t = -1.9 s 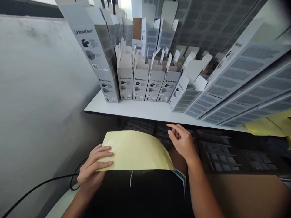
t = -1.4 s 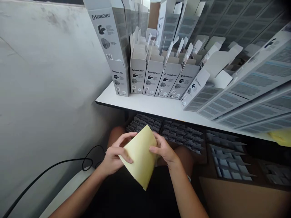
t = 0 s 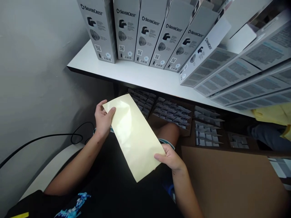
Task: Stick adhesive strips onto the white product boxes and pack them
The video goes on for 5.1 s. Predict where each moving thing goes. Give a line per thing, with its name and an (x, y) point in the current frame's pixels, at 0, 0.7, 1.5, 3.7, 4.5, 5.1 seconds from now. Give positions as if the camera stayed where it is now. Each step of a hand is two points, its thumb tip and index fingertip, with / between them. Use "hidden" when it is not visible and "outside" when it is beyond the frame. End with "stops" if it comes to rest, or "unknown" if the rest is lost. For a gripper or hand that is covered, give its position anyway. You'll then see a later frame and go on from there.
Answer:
yellow sticker backing sheet: (134, 136) (140, 155) (144, 152) (150, 133) (152, 143) (144, 136)
left hand: (117, 108)/(108, 101) (147, 160)/(154, 140) (141, 142)/(147, 137) (148, 135)/(153, 135) (141, 123)/(140, 128) (137, 129)/(133, 133)
right hand: (154, 157)/(148, 155) (148, 160)/(147, 160) (148, 146)/(144, 149) (150, 132)/(149, 141) (160, 134)/(161, 145) (166, 79)/(163, 71)

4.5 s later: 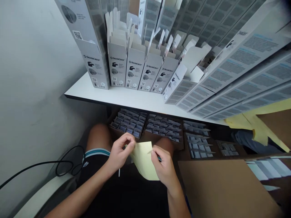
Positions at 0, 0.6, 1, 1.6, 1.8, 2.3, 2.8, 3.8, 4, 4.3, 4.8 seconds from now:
yellow sticker backing sheet: (145, 160) (138, 154) (136, 152) (132, 149) (131, 147) (117, 158) (135, 176) (148, 187) (154, 189) (151, 190) (140, 183)
white SilverCrest product box: (165, 74) (165, 74) (162, 76) (164, 80) (154, 88) (155, 152) (157, 170) (156, 168) (154, 164) (151, 161) (146, 173)
left hand: (134, 141)/(133, 146) (131, 147)/(127, 152) unknown
right hand: (152, 150)/(154, 161) (150, 103)/(147, 96) (169, 64)/(169, 61) (172, 65)/(170, 65) (165, 76)/(164, 75) (163, 137)/(155, 135) (157, 171)/(151, 159) (162, 175)/(161, 165) (162, 175)/(162, 158) (159, 174)/(161, 154) (148, 196)/(145, 167)

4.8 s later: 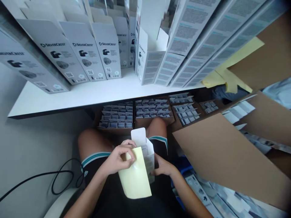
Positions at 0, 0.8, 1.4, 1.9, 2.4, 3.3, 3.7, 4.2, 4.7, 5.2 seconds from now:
yellow sticker backing sheet: (135, 174) (95, 100) (94, 102) (97, 106) (103, 98) (101, 92) stops
white SilverCrest product box: (146, 156) (152, 133) (136, 127) (144, 120) (149, 112) (146, 126) (124, 119) stops
clear adhesive seal: hidden hidden hidden hidden hidden hidden (127, 157) (133, 156) (135, 153) (134, 151)
left hand: (134, 159)/(134, 163) (50, 80)/(57, 83) (59, 98)/(60, 98) (49, 119)/(52, 120) (111, 103)/(114, 104) (108, 131)/(110, 132) (121, 160)/(120, 163) (126, 156)/(126, 156) (128, 155)/(128, 153) (125, 150)/(127, 152)
right hand: (151, 176)/(143, 152) (161, 149)/(146, 131) (142, 134)/(137, 125) (151, 122)/(145, 117) (153, 114)/(149, 106) (151, 131)/(147, 120) (128, 123)/(127, 113) (130, 123)/(130, 114) stops

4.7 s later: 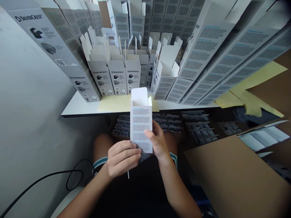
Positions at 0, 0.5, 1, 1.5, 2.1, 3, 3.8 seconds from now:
white SilverCrest product box: (141, 126) (141, 126) (140, 126) (140, 127) (142, 127) (150, 125) (147, 126)
clear adhesive seal: (145, 157) (144, 156) (143, 155) (142, 156) (143, 157) (146, 169) (144, 157)
left hand: (139, 157)/(139, 156) (136, 154)/(138, 156) (135, 153)/(137, 155) (135, 154)/(138, 158) (136, 158)/(138, 158) (143, 168)/(140, 176) (140, 155)/(139, 161)
right hand: (144, 129)/(145, 123) (144, 129)/(145, 122) (143, 129)/(144, 122) (143, 130)/(143, 122) (145, 129)/(145, 123) (148, 132)/(153, 120) (148, 133)/(150, 122)

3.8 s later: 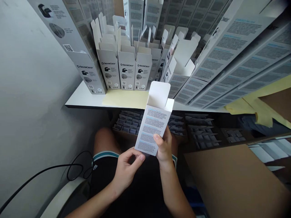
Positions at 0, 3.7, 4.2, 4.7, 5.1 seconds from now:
white SilverCrest product box: (154, 126) (209, 28) (196, 42) (194, 47) (197, 47)
left hand: (144, 155)/(142, 161) (141, 150)/(141, 147) (140, 151)/(141, 148) unknown
right hand: (155, 134)/(157, 121) (214, 20)/(221, 18) (207, 31)/(211, 30) (204, 40)/(214, 19) (204, 45)/(223, 3)

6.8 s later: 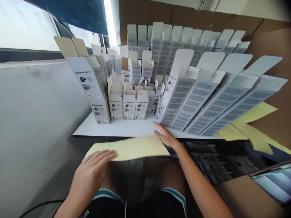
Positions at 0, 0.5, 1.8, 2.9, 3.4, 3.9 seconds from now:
yellow sticker backing sheet: (130, 148) (131, 190) (145, 194) (142, 179) (138, 160) (134, 154)
left hand: (108, 162)/(117, 155) (119, 183)/(123, 188) (143, 191)/(145, 186) (121, 177)/(125, 183) (111, 187)/(110, 194) (114, 177)/(115, 182)
right hand: (153, 131)/(152, 123) (137, 178)/(131, 173) (147, 193)/(150, 207) (152, 184)/(150, 195) (153, 137)/(151, 138) (150, 143)/(153, 138)

